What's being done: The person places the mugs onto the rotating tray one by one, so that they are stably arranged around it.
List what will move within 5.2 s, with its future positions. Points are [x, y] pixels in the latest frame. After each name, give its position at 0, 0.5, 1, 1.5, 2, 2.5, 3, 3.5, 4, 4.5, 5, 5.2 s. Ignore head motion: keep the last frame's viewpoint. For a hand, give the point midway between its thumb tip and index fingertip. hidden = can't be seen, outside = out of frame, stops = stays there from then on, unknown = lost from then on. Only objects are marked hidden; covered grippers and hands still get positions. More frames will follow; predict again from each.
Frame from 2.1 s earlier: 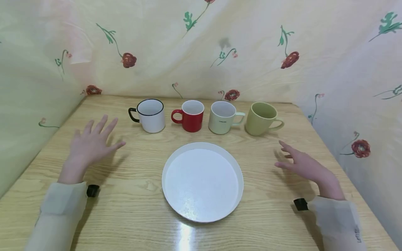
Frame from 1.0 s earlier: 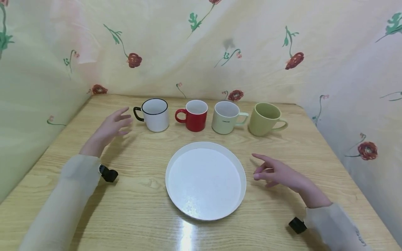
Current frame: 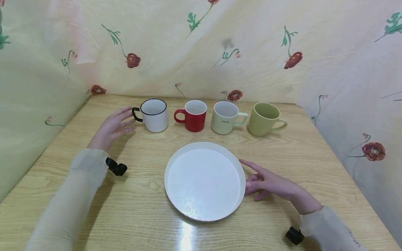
white mug with black rim and handle: [154, 115] [154, 116] [154, 117] [154, 117] [155, 118] [154, 118] [154, 118] [155, 120] [159, 117] [168, 117] [179, 124] [183, 127]
left hand: [138, 109] [142, 112] [145, 116] [146, 119] [149, 121] [148, 126] [148, 126] [147, 126] [149, 123] [156, 122] [163, 128] [166, 130]

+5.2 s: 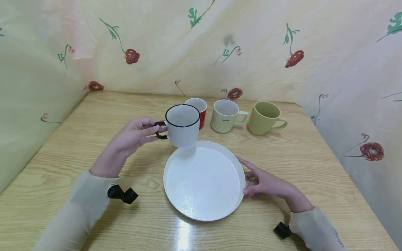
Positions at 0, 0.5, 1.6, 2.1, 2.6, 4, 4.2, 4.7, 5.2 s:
white mug with black rim and handle: [183, 125] [190, 131] [201, 143] [205, 148] [206, 150] stops
left hand: [166, 129] [171, 134] [184, 143] [188, 147] [189, 149] [187, 141] stops

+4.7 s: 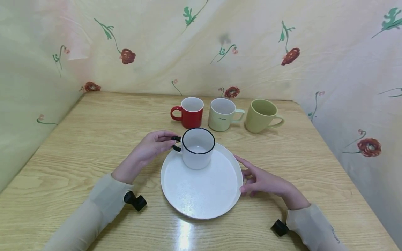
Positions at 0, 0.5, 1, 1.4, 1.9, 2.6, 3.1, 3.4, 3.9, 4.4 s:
white mug with black rim and handle: [198, 148] [199, 148] [209, 148] stops
left hand: [182, 139] [182, 139] [181, 139] [181, 138] [178, 127] [172, 104] [175, 105] [179, 109] [182, 111] [183, 114]

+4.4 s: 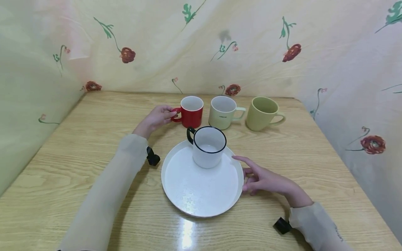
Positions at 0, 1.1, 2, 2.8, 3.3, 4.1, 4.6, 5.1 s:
red mug with white interior: [192, 112] [190, 113] [175, 112] [175, 114] [175, 115] [178, 123] [182, 132] [187, 136]
left hand: [183, 113] [182, 112] [166, 112] [163, 114] [163, 115] [164, 124] [168, 132] [172, 136]

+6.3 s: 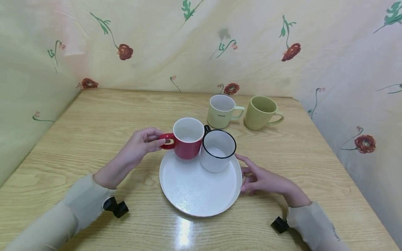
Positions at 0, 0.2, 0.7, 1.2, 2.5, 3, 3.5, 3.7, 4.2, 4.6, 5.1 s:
red mug with white interior: [188, 138] [190, 139] [190, 140] [193, 143] [194, 143] [194, 144] [194, 145] [194, 145] [192, 144] [192, 144] [189, 145]
left hand: [173, 140] [173, 141] [174, 142] [177, 143] [178, 147] [178, 148] [179, 147] [179, 147] [178, 146] [177, 146] [176, 150]

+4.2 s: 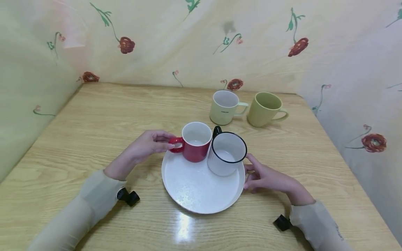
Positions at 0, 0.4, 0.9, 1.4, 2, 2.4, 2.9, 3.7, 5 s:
left hand: [181, 143] [180, 143] [178, 147] [177, 155] [175, 156] [176, 154] [175, 155] [176, 153] [177, 153]
right hand: [247, 169] [247, 169] [249, 167] [260, 126] [256, 113] [255, 111] [251, 109] [251, 112] [249, 114]

